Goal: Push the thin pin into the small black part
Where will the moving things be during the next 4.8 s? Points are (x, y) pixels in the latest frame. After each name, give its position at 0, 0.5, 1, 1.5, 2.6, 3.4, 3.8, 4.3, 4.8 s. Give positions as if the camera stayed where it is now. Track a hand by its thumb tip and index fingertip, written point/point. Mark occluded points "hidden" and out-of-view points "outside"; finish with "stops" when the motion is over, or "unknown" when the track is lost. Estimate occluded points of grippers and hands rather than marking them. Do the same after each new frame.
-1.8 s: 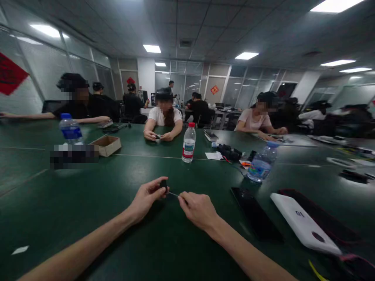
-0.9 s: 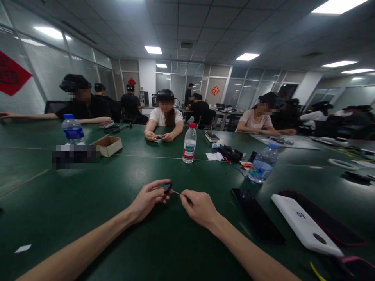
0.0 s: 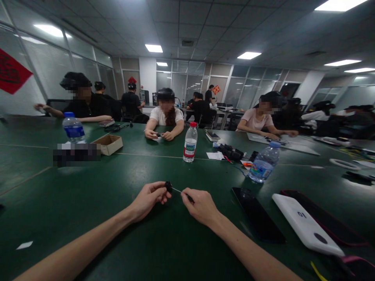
thin metal pin tool with black handle: (181, 192) (180, 194) (180, 195) (178, 197) (179, 195) (192, 184) (193, 182) (237, 166) hidden
left hand: (168, 188)/(172, 187) (167, 188)/(168, 190) (165, 187)/(168, 178) (166, 187)/(168, 180) (167, 188)/(164, 183) (165, 188)/(163, 182) (165, 188)/(164, 182) stops
right hand: (183, 195)/(183, 199) (183, 196)/(183, 200) (182, 197)/(183, 201) (181, 199)/(183, 203) (182, 197)/(184, 201) (193, 186)/(191, 192) (191, 188)/(192, 186) (233, 169)/(236, 166) unknown

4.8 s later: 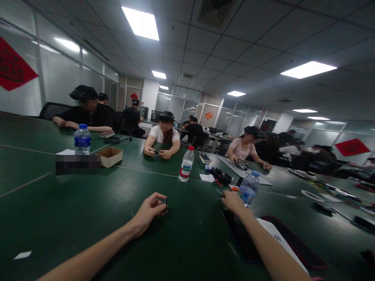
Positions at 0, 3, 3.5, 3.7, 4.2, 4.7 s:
thin metal pin tool with black handle: hidden hidden hidden (162, 228) (180, 212) (178, 211)

